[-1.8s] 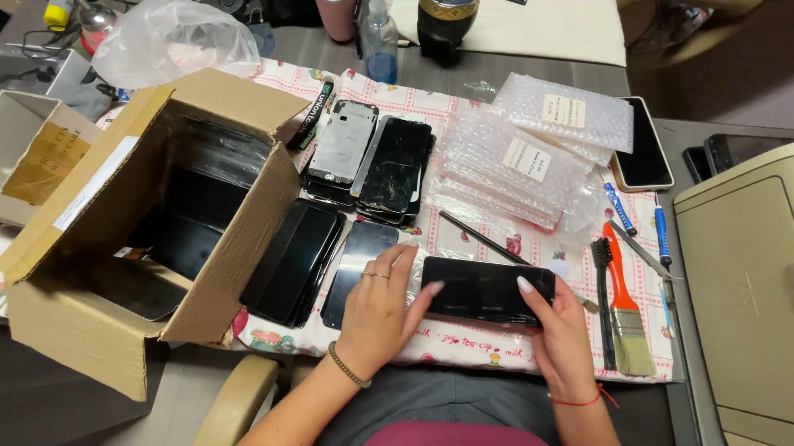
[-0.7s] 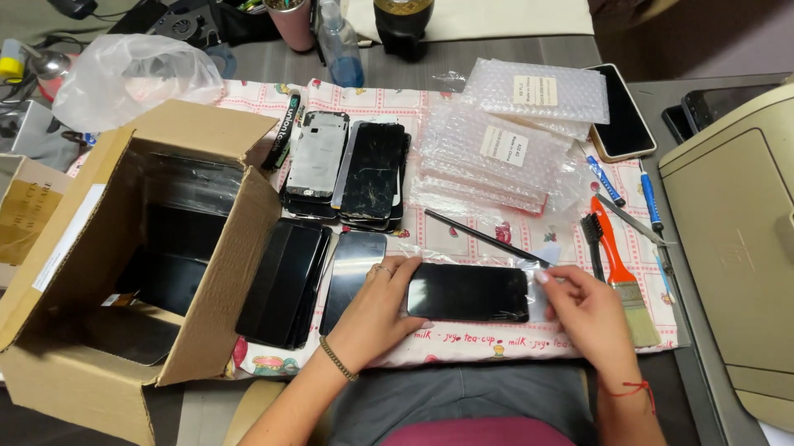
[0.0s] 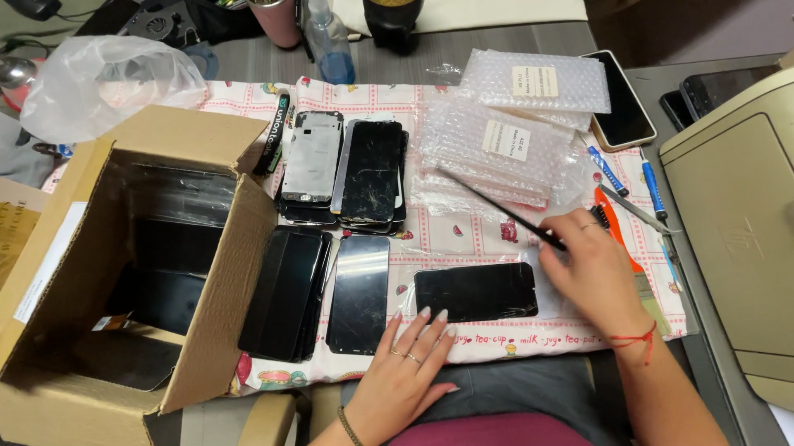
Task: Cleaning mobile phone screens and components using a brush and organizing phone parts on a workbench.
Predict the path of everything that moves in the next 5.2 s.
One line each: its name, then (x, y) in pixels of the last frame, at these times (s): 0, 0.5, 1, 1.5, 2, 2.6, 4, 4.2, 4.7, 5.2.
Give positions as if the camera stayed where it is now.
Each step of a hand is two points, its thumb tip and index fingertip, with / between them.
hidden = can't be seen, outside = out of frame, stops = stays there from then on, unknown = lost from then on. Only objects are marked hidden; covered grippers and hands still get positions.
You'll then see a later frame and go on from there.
long thin black paintbrush: (515, 216) (542, 271) (521, 263) (483, 256) (482, 247) (483, 293) (519, 273) (522, 264) (528, 260) (546, 296)
left hand: (458, 387)/(454, 334) (431, 359)/(450, 339) (434, 354)/(450, 335) (436, 354)/(454, 339) (439, 355)/(454, 340) (435, 354)/(455, 336) stops
right hand: (546, 248)/(544, 229) (471, 278)/(474, 262) (462, 279)/(456, 266) (443, 285)/(433, 283) (436, 280)/(432, 280) (429, 281)/(420, 276) (453, 271)/(445, 272) (461, 284)/(451, 283) (463, 273)/(455, 274) (478, 287)/(463, 293)

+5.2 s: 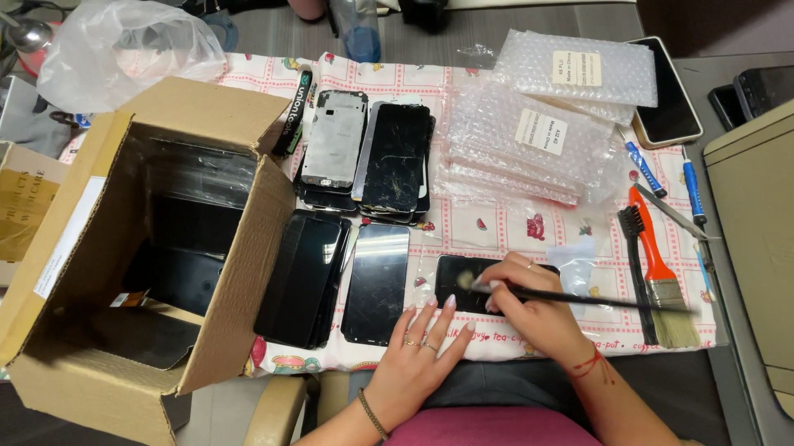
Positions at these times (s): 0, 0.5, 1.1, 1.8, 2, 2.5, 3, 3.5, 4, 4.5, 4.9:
long thin black paintbrush: (574, 299) (582, 297) (602, 277) (623, 279) (598, 259) (641, 267) (640, 252) (607, 246) (463, 329) (422, 313) (435, 283)
smartphone in cream case: (667, 95) (667, 95) (667, 95) (667, 95) (667, 95) (667, 95) (667, 95) (667, 95) (667, 95) (654, 84) (647, 81)
left hand: (451, 343)/(469, 328) (450, 343)/(471, 327) (445, 336)/(466, 312) (447, 332)/(474, 313) (446, 333)/(475, 313) (444, 334)/(475, 313) (440, 333)/(474, 313) (442, 332)/(474, 313) (475, 323)/(485, 290) (446, 307)/(442, 292) (468, 280)/(467, 280)
right hand: (499, 283)/(483, 288) (504, 279)/(490, 286) (519, 253)/(506, 253) (536, 255)/(522, 255) (530, 279)/(514, 277) (551, 261)/(537, 266) (563, 265)/(543, 263) (570, 280)/(545, 281) (501, 360)/(498, 332) (629, 113)/(672, 110) (629, 104)/(701, 59)

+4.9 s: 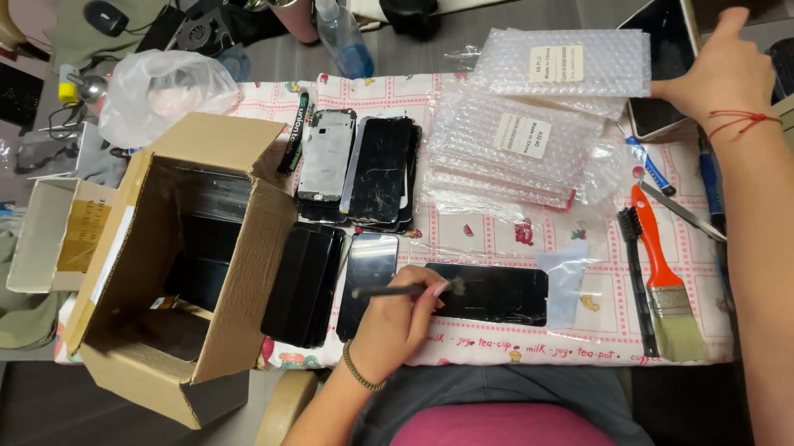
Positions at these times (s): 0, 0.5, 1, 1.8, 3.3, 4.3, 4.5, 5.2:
long thin black paintbrush: (406, 290) (399, 281) (398, 276) (434, 266) (481, 254) (448, 280) (451, 279) (447, 295)
smartphone in cream case: (664, 62) (723, 49) (729, 66) (726, 78) (702, 95) (687, 124) stops
left hand: (436, 287)/(439, 287) (430, 293)/(431, 298) (433, 275)/(444, 281) (470, 270)/(476, 274) (522, 281)/(515, 280) (500, 272)/(501, 269) (496, 271)/(503, 268) (492, 278)/(498, 275)
right hand: (645, 89)/(728, 31) (722, 53)/(736, 18) (731, 91)/(679, 44) (738, 102)/(676, 53) (726, 97)/(669, 64) (734, 94)/(659, 87) (737, 91)/(652, 78) (709, 124)/(643, 92)

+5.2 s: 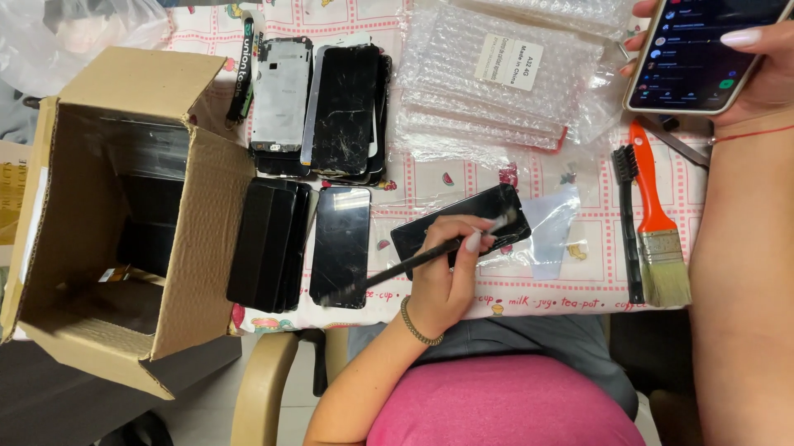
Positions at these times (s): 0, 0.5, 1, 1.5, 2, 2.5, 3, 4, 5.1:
long thin black paintbrush: (418, 260) (418, 250) (429, 260) (456, 275) (473, 280) (461, 257) (387, 269) (448, 199) (494, 251)
smartphone in cream case: (700, 47) (698, 47) (699, 46) (700, 47) (701, 46) (709, 41) (714, 25) hidden (635, 14)
left hand: (468, 239)/(475, 236) (467, 234)/(477, 231) (477, 239)/(485, 238) (504, 253)/(504, 243) (519, 263)/(522, 253) (508, 248)/(517, 244) (440, 247)/(446, 246) (446, 280)/(444, 275) (398, 306)/(412, 289)
right hand: (730, 44)/(651, 5) (729, 45)/(648, 9) (729, 45)/(650, 7) (735, 45)/(641, 14) (740, 35)/(656, 7) outside outside unknown

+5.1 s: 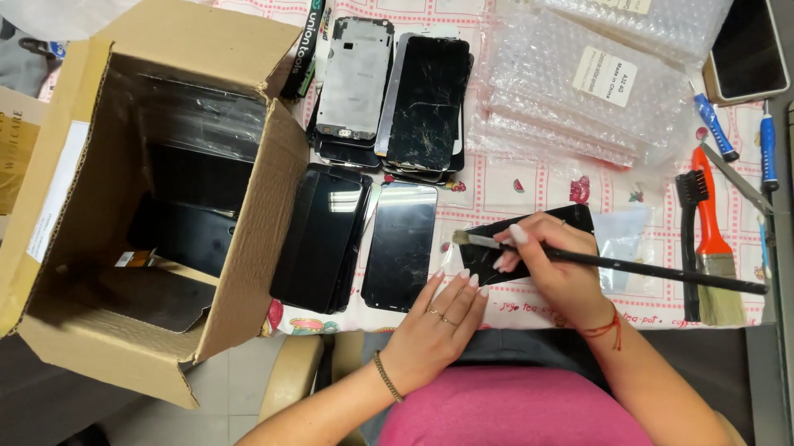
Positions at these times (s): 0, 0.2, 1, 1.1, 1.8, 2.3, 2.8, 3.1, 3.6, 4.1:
cracked black phone screen: (527, 245) (527, 245) (527, 245) (527, 245) (527, 245) (527, 245) (532, 247) (534, 258) stops
long thin black paintbrush: (608, 264) (577, 290) (617, 263) (617, 272) (635, 286) (708, 303) (706, 333) (674, 354) (668, 342) (638, 356)
left hand: (469, 314)/(484, 297) (468, 314)/(485, 295) (469, 313)/(483, 296) (468, 312)/(482, 297) (466, 313)/(482, 299) (464, 312)/(481, 299) (474, 322)/(493, 305) (489, 334)/(508, 322) (483, 326)/(503, 317) (482, 325)/(502, 317)
right hand: (516, 228)/(505, 251) (506, 233)/(496, 257) (518, 242)/(513, 273) (523, 238)/(516, 269) (540, 243)/(528, 273) (680, 248)/(638, 267) (653, 255)/(615, 267) (596, 275)/(565, 297) (581, 265)/(553, 283) (558, 272)/(535, 300)

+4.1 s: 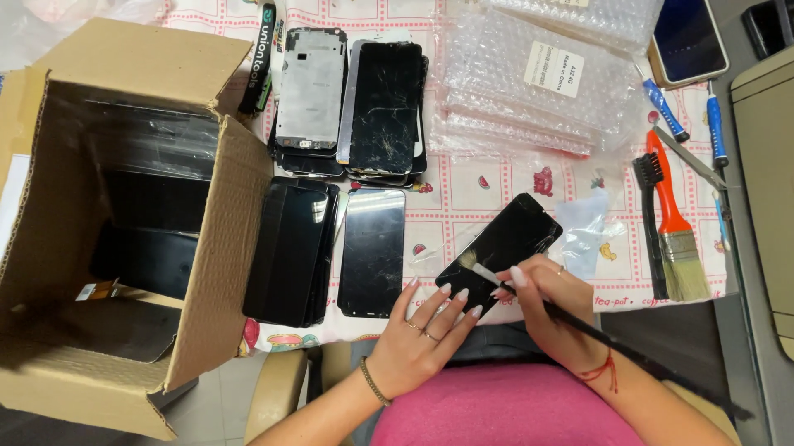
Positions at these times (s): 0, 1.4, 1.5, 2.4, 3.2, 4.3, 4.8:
long thin black paintbrush: (604, 338) (619, 310) (602, 314) (624, 371) (662, 318) (559, 391) (542, 368)
right hand: (522, 264)/(504, 293) (535, 252)/(545, 268) (536, 245)/(546, 266) (512, 317)/(522, 337) (561, 267)/(573, 291) (501, 336)/(519, 352) (480, 307)/(491, 318)

